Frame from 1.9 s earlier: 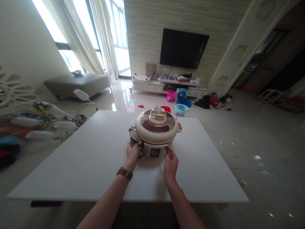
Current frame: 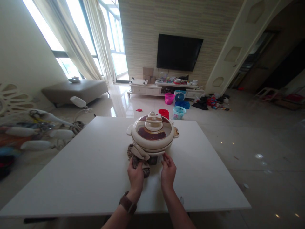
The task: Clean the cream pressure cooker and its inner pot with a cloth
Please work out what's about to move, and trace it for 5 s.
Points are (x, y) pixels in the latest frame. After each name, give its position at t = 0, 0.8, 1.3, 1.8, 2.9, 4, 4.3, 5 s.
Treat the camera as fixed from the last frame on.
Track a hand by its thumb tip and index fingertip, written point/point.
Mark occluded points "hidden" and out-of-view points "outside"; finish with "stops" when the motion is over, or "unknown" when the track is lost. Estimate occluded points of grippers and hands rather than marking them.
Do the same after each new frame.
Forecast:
cream pressure cooker: (153, 137) (153, 137) (153, 137) (153, 137) (147, 135) (159, 141) stops
beige and brown patterned cloth: (138, 157) (138, 157) (138, 158) (134, 156) (130, 157) (131, 149) (135, 137) (141, 137)
left hand: (142, 159)/(139, 155) (143, 158)/(139, 154) (142, 159)/(139, 154) (137, 157)/(134, 152) (133, 159)/(129, 155) (131, 150)/(130, 145) (138, 151)/(137, 141) (145, 150)/(149, 139)
right hand: (163, 160)/(164, 153) (164, 160)/(164, 153) (165, 159)/(164, 153) (162, 158)/(160, 154) (169, 147)/(167, 145) (169, 157)/(164, 159) (164, 157)/(159, 158) (164, 157)/(157, 160)

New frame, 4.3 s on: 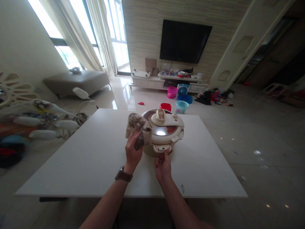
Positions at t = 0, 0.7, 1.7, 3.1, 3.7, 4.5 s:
beige and brown patterned cloth: (139, 128) (145, 128) (144, 140) (141, 139) (140, 139) (136, 138)
left hand: (142, 142)/(141, 132) (149, 142)/(152, 131) (149, 154)/(147, 143) (148, 151)/(144, 142) (148, 151)/(144, 142) (138, 144)/(134, 135)

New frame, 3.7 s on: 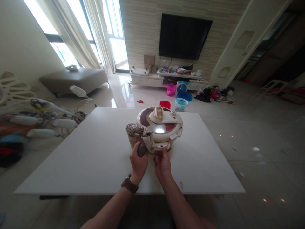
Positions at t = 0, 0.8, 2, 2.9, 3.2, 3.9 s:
beige and brown patterned cloth: (139, 137) (135, 136) (139, 146) (140, 148) (141, 148) (137, 139)
left hand: (146, 149)/(142, 139) (136, 142)/(132, 133) (142, 147)/(140, 143) (143, 147)/(140, 143) (143, 148)/(140, 145) (144, 148)/(142, 141)
right hand: (166, 146)/(159, 148) (164, 141)/(164, 145) (174, 143)/(173, 144) stops

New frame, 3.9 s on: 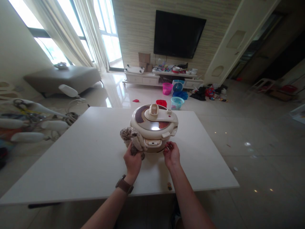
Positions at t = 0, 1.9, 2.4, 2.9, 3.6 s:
beige and brown patterned cloth: (132, 140) (124, 142) (156, 153) (176, 127) (169, 130)
left hand: (141, 149)/(138, 142) (113, 143)/(118, 139) (148, 153)/(148, 148) (145, 149)/(148, 153) (147, 144)/(147, 148)
right hand: (169, 142)/(169, 143) (163, 143)/(158, 149) (165, 156)/(164, 152) (172, 139)/(174, 131) (166, 144)/(164, 132)

